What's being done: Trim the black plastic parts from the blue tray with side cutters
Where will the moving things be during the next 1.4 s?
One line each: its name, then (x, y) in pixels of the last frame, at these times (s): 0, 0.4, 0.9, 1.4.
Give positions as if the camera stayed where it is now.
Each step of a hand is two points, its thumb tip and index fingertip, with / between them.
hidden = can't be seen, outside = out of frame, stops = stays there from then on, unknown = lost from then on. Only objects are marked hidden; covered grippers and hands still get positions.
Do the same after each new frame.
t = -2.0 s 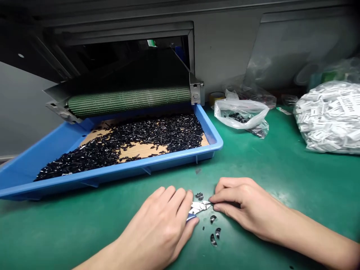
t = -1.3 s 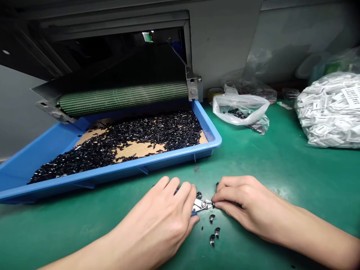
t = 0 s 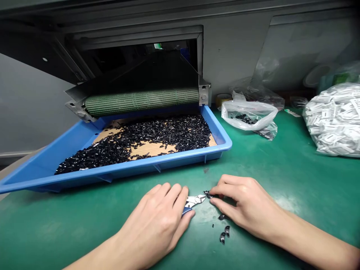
blue-handled side cutters: (190, 202) (186, 200) (187, 199) (190, 195)
left hand: (189, 210)/(188, 194) (186, 207)/(185, 191) (187, 205)/(185, 190) (190, 201)/(186, 190)
right hand: (213, 199)/(208, 199) (211, 195)/(206, 193) (205, 194)/(200, 195) (206, 194)/(200, 198)

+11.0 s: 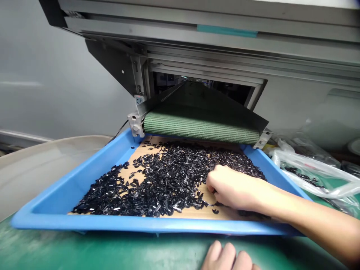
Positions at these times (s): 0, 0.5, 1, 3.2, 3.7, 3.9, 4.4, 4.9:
right hand: (222, 192)/(218, 199) (334, 256)/(333, 260) outside outside outside outside outside outside

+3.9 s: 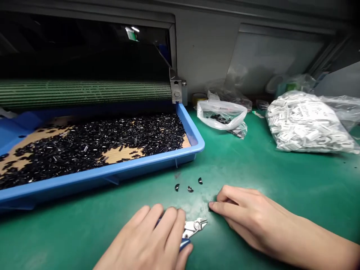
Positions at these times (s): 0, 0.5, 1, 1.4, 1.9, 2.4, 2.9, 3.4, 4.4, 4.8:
blue-handled side cutters: hidden (196, 218) (199, 213) (198, 212) (203, 214) (178, 225) (185, 212) (190, 206) (199, 201) (202, 200)
small black plastic part: (210, 208) (212, 210) (213, 211) (213, 213) (218, 214) stops
small black plastic part: (200, 181) (200, 181) (200, 181) (200, 181) (200, 181) (203, 187) (206, 193) (209, 200) (212, 199) (214, 198)
right hand: (222, 215)/(210, 213) (217, 214)/(214, 219) (218, 211)/(221, 224) (227, 216)/(226, 231) (226, 211)/(221, 222) (205, 189)/(203, 195) (211, 202)/(208, 207) (216, 202)/(214, 210) (221, 199)/(217, 208) (219, 195)/(216, 204)

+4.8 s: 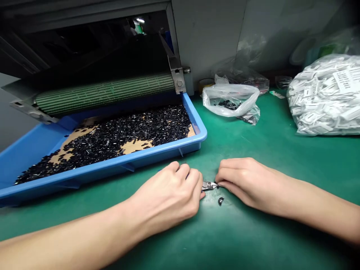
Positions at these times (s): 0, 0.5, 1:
blue-handled side cutters: (205, 187) (182, 188) (176, 188)
left hand: (203, 192)/(191, 187) (180, 193)/(182, 179) (173, 197)/(178, 181)
right hand: (222, 183)/(220, 191) (220, 197)/(220, 204) (232, 102)/(227, 105)

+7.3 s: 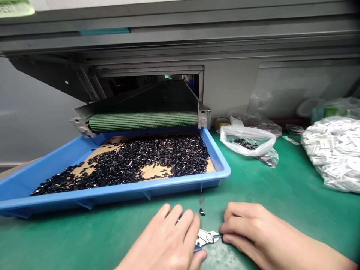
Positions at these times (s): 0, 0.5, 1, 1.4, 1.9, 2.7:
blue-handled side cutters: (202, 238) (206, 238) (207, 233) (209, 232) (217, 246) (177, 241)
small black plastic part: (223, 238) (221, 237) (222, 236) (222, 235) (232, 249) hidden
left hand: (200, 249)/(198, 226) (206, 250)/(198, 225) (209, 248)/(203, 224) (210, 243)/(199, 224) (215, 251)/(205, 236) (175, 249)/(178, 230)
right hand: (225, 237)/(228, 248) (225, 233)/(223, 245) (227, 235)/(225, 247) (232, 235)/(229, 243) (237, 234)/(229, 236) (211, 233)/(212, 242)

